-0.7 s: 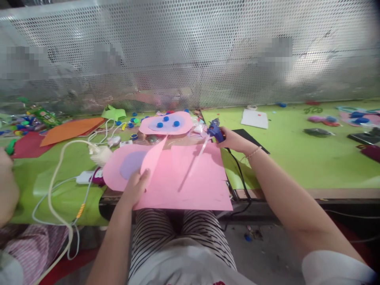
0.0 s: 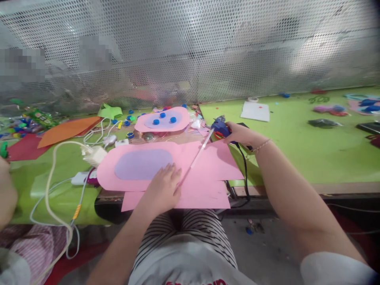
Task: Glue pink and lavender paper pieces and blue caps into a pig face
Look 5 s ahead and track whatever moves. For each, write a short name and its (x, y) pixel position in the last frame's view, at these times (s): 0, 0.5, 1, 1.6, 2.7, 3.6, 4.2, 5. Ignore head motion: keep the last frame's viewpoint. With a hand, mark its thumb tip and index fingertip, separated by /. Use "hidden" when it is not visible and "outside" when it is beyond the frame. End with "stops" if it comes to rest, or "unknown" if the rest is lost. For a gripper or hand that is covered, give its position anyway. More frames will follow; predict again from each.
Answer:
blue hot glue gun: (220, 126) (221, 126) (231, 119) (205, 133) (200, 138) (197, 142) (197, 143) (203, 138)
left hand: (178, 186)/(181, 170) (170, 181)/(180, 171) (173, 178)/(178, 171) (159, 167)/(162, 166) (161, 168)/(164, 169) (161, 168)/(165, 171) (162, 168)/(165, 174) (158, 172)/(161, 162)
right hand: (224, 143)/(221, 132) (226, 142)/(224, 133) (228, 132)/(232, 131) (201, 145)/(205, 145) (199, 151)/(205, 150) (198, 154)/(201, 151) (197, 156)/(201, 153) (201, 148)/(205, 148)

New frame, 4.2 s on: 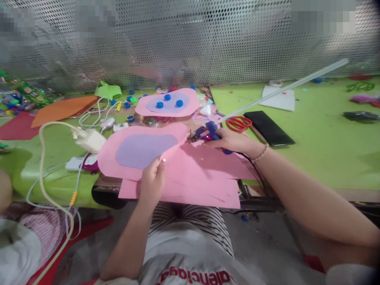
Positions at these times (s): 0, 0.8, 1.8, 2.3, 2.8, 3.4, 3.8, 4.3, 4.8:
blue hot glue gun: (207, 132) (216, 126) (224, 120) (223, 121) (222, 121) stops
pink paper oval with plain lavender center: (141, 151) (143, 153) (141, 161) (140, 161) (140, 158) (142, 156) (141, 156) (137, 154) (137, 153)
left hand: (165, 159)/(168, 166) (161, 163)/(164, 151) (171, 176)/(182, 159) (172, 176)/(185, 160) (172, 171)/(185, 158) (182, 173)/(186, 162) (190, 178)/(187, 163) (189, 153)/(181, 136) unknown
right hand: (206, 146)/(210, 144) (211, 138)/(216, 138) (215, 124)/(217, 127) (215, 126)/(216, 126) (213, 129)/(218, 129) (212, 129)/(218, 128) (212, 129)/(219, 129) stops

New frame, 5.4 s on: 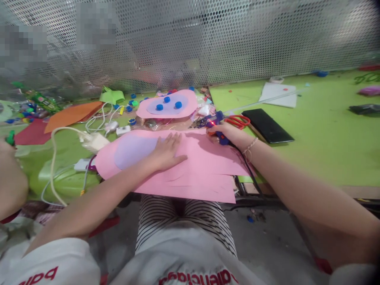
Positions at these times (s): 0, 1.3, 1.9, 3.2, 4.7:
blue hot glue gun: (215, 121) (212, 125) (213, 123) (226, 115) (226, 118)
pink paper oval with plain lavender center: (138, 153) hidden (146, 153) (143, 151) (142, 151)
right hand: (208, 132)/(213, 134) (205, 136)/(214, 139) (207, 134)/(213, 137) (215, 120)/(219, 122) (219, 130)/(217, 130)

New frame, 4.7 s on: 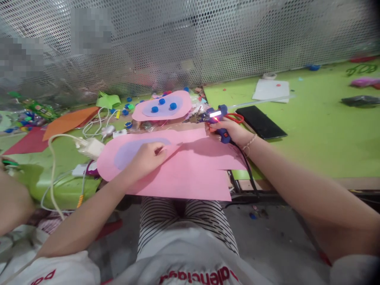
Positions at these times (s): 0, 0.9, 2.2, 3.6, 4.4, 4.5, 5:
blue hot glue gun: (217, 117) (204, 129) (203, 129) (201, 136) (203, 145) (203, 145) (208, 137)
left hand: (166, 151)/(162, 158) (159, 150)/(159, 155) (159, 151)/(158, 153) (159, 151)/(159, 153) (164, 152)/(164, 156) (168, 157)/(168, 162) (177, 170)/(171, 172)
right hand: (211, 129)/(209, 130) (201, 140)/(207, 141) (199, 141)/(209, 141) (205, 147)/(208, 145) (206, 156)/(202, 154) (207, 156)/(203, 154) (208, 149)/(211, 148)

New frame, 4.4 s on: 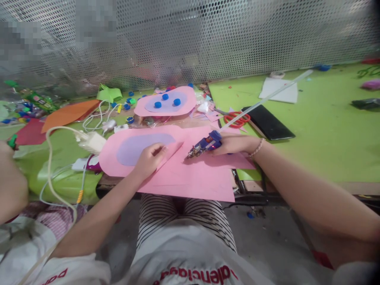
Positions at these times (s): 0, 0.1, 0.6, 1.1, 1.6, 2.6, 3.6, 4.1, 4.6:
blue hot glue gun: (208, 143) (208, 143) (213, 135) (226, 113) (225, 115) (221, 117) (219, 118) (219, 118) (211, 128)
left hand: (168, 149)/(167, 153) (171, 154)/(171, 159) (181, 167)/(174, 169) (190, 147)/(189, 132) (185, 144)/(186, 130) (192, 167)/(186, 143) (185, 171)/(186, 150) (178, 158)/(177, 161) (173, 150)/(166, 158)
right hand: (211, 155)/(207, 152) (211, 154)/(207, 152) (213, 148)/(216, 147) (213, 123)/(218, 124) (212, 124)/(217, 126) (211, 128)/(215, 130) (211, 129)/(215, 129) (210, 131)/(215, 132) (210, 140)/(208, 138)

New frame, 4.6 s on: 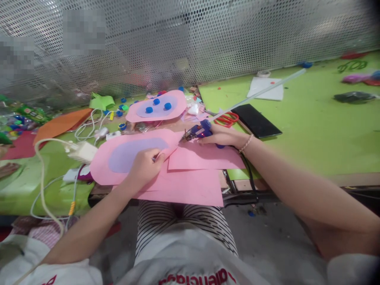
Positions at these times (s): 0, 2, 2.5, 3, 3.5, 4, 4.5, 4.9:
blue hot glue gun: (200, 131) (197, 138) (197, 138) (197, 138) (196, 137) (199, 139) (197, 137) (206, 122)
left hand: (164, 154)/(158, 163) (160, 152)/(160, 160) (161, 152)/(160, 160) (161, 152)/(161, 159) (161, 152)/(161, 159) (162, 152)/(162, 159) (171, 160)/(177, 155) (173, 169)/(178, 161)

